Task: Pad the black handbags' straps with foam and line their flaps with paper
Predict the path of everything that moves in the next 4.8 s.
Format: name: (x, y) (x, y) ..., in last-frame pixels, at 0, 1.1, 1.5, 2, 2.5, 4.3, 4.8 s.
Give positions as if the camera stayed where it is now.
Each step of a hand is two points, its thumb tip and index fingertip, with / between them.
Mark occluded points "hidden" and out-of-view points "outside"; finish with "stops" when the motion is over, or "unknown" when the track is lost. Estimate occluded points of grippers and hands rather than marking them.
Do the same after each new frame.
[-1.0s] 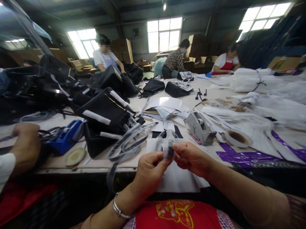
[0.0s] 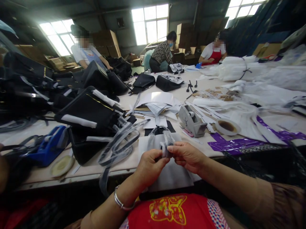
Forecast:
black handbag with foam-wrapped straps: (165, 162) (169, 156) (165, 157) (163, 161) (151, 162) hidden hidden
left hand: (170, 159)/(169, 163) (176, 143)/(176, 146) (175, 146)/(175, 149) (169, 148)/(170, 153) (167, 166)/(169, 177) unknown
right hand: (168, 149)/(173, 153) (170, 140)/(173, 143) (187, 160)/(190, 161) (184, 174)/(189, 181) (170, 174)/(177, 185) (203, 118)/(205, 117) (203, 120)/(196, 116)

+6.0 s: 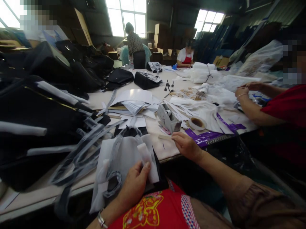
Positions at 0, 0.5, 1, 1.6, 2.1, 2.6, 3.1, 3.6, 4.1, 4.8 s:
black handbag with foam-wrapped straps: (128, 162) (128, 166) (130, 163) (134, 162) (125, 168) (121, 169) (123, 168) (124, 166) (124, 167) (123, 169)
small brown and white paper strip: (165, 137) (159, 141) (161, 148) (159, 160) (136, 165) (133, 168) (136, 170) (138, 167) (138, 168) (147, 170)
left hand: (150, 163)/(153, 164) (149, 166)/(151, 168) (150, 165)/(153, 165) (151, 166)/(152, 168) (151, 168)/(153, 171) (151, 171)/(152, 176) (152, 169)/(149, 182) (152, 167)/(149, 182) (153, 169)/(150, 184) (152, 171)/(153, 181)
right hand: (176, 141)/(170, 139) (163, 148)/(162, 141) (168, 154)/(162, 149) (165, 159)/(165, 164) (152, 169)/(146, 169) (146, 174)/(145, 170) (146, 171)/(147, 175) (156, 181)/(158, 183) (151, 177)/(159, 187) (158, 170)/(153, 175)

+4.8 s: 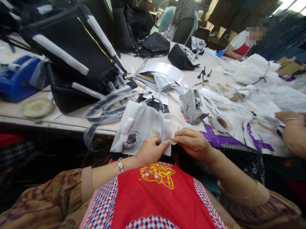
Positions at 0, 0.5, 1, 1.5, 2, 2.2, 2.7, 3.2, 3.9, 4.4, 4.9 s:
small brown and white paper strip: (165, 138) (158, 134) (160, 134) (159, 140) (161, 139) (162, 140) (163, 140) (165, 139) stops
left hand: (170, 141)/(165, 149) (170, 143)/(166, 149) (171, 141)/(165, 151) (168, 143)/(166, 148) (169, 143)/(167, 150) (169, 143)/(167, 150) (169, 143)/(169, 149) (169, 142)/(168, 148) (170, 141)/(169, 146) (170, 140)/(170, 145) (171, 140)/(170, 142)
right hand: (178, 142)/(171, 144) (168, 141)/(167, 145) (163, 130)/(156, 129) (158, 139)/(159, 141) (162, 139)/(165, 140) (162, 141)/(165, 143) (172, 145)/(164, 143) (174, 145)/(169, 144) (174, 145)/(171, 138) (188, 130)/(185, 126) unknown

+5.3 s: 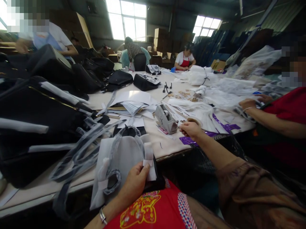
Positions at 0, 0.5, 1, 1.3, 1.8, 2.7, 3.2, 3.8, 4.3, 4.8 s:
black handbag with foam-wrapped straps: (124, 164) (130, 162) (132, 160) (132, 160) (131, 161) (129, 162) (131, 161) (128, 170) (128, 166) (142, 172)
small brown and white paper strip: (148, 163) (146, 167) (146, 166) (146, 165) (148, 166) (146, 168) (146, 167) (137, 165) hidden hidden
piece of clear tape: (179, 126) (171, 141) (149, 164) (147, 164) (150, 165) (148, 168) hidden hidden hidden hidden
left hand: (151, 164)/(154, 166) (150, 166)/(153, 170) (150, 167)/(153, 169) (149, 169)/(152, 172) (151, 168)/(154, 167) (151, 172)/(155, 170) (148, 175)/(153, 170) (122, 216)/(128, 194) unknown
right hand: (177, 126)/(180, 129) (171, 141)/(174, 143) (150, 165)/(155, 169) (146, 164)/(156, 167) (151, 168)/(155, 169) (151, 167)/(149, 168) (149, 161)/(147, 163) (150, 183)/(143, 180) unknown

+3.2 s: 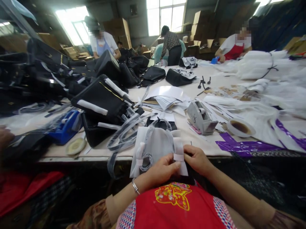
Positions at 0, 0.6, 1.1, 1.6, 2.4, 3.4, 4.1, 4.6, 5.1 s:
black handbag with foam-wrapped straps: (159, 149) (156, 157) (165, 154) (170, 162) (168, 154) (171, 156) stops
small brown and white paper strip: (178, 157) (170, 153) hidden hidden hidden hidden hidden hidden hidden
white paper sheet: hidden hidden hidden hidden hidden (177, 105) (167, 125) stops
left hand: (181, 165)/(186, 161) (155, 188)/(160, 174) unknown
right hand: (181, 153)/(178, 155) (182, 172)/(174, 168) unknown

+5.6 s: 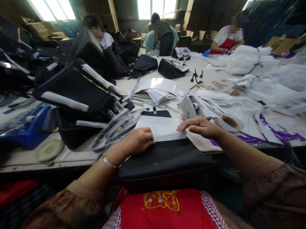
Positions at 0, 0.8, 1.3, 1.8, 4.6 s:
white paper sheet: (162, 128) (155, 129) (156, 132) (156, 131) (162, 133)
left hand: (154, 142)/(152, 143) (158, 151)/(161, 146) (158, 153)/(163, 149) (168, 132)/(170, 129) (165, 146)/(165, 132)
right hand: (184, 130)/(179, 133) (173, 147)/(168, 147) (158, 136)/(153, 125) (154, 145)/(150, 136) unknown

